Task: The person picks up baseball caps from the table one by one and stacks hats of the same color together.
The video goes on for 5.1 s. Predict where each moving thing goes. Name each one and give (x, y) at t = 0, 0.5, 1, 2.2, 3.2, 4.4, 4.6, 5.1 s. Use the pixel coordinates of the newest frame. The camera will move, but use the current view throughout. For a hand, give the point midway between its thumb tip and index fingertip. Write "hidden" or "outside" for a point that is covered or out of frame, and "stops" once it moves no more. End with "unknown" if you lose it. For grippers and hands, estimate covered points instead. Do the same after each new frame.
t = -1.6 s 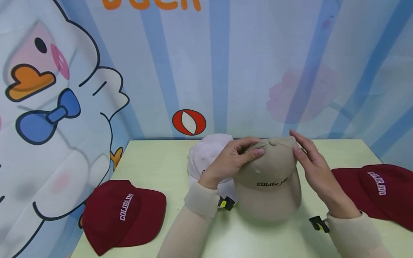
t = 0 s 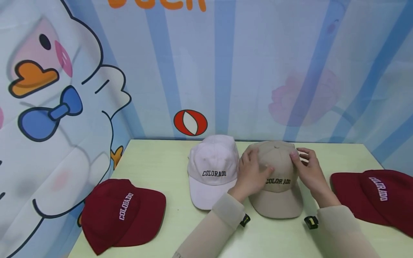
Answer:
dark red baseball cap: (378, 197) (378, 197) (378, 197) (378, 197) (378, 197) (376, 195) (376, 190) (364, 190)
left hand: (260, 154) (260, 155) (261, 154) (322, 185) (328, 192) (331, 201) (333, 203) (311, 202)
right hand: (288, 148) (283, 148) (285, 149) (343, 182) (396, 178) (384, 172) (381, 166) (366, 160)

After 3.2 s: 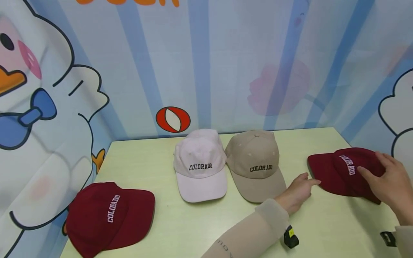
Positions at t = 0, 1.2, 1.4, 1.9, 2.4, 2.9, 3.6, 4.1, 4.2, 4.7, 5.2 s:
dark red baseball cap: (348, 172) (342, 170) (341, 165) (328, 164) (310, 171) (274, 193) (241, 214) (235, 216) stops
left hand: (305, 174) (309, 181) (310, 183) (291, 184) (256, 171) (235, 162) (229, 180) (223, 182) (223, 183) (222, 185) (221, 185)
right hand: (360, 155) (351, 151) (348, 145) (334, 141) (314, 145) (278, 159) (238, 177) (238, 185) (239, 186) (236, 185) (234, 186)

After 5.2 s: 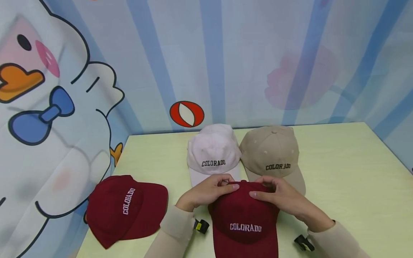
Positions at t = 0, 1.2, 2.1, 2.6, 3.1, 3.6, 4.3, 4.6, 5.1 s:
dark red baseball cap: (126, 209) (126, 209) (126, 209) (126, 209) (129, 208) (130, 205) (146, 192) (173, 195) (213, 221)
left hand: (234, 184) (231, 179) (160, 168) (111, 182) (104, 188) (112, 176) (129, 161) (161, 162) (207, 183)
right hand: (247, 186) (251, 176) (192, 202) (167, 215) (166, 216) (166, 219) (190, 204) (207, 184) (224, 169)

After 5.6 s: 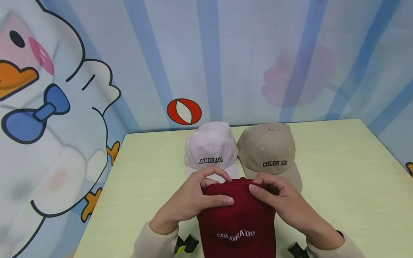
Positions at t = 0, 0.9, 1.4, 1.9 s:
dark red baseball cap: (237, 222) (245, 218) (244, 219) (244, 221)
left hand: (228, 186) (222, 192) (221, 197) (220, 197)
right hand: (248, 187) (254, 182) (257, 184) (256, 187)

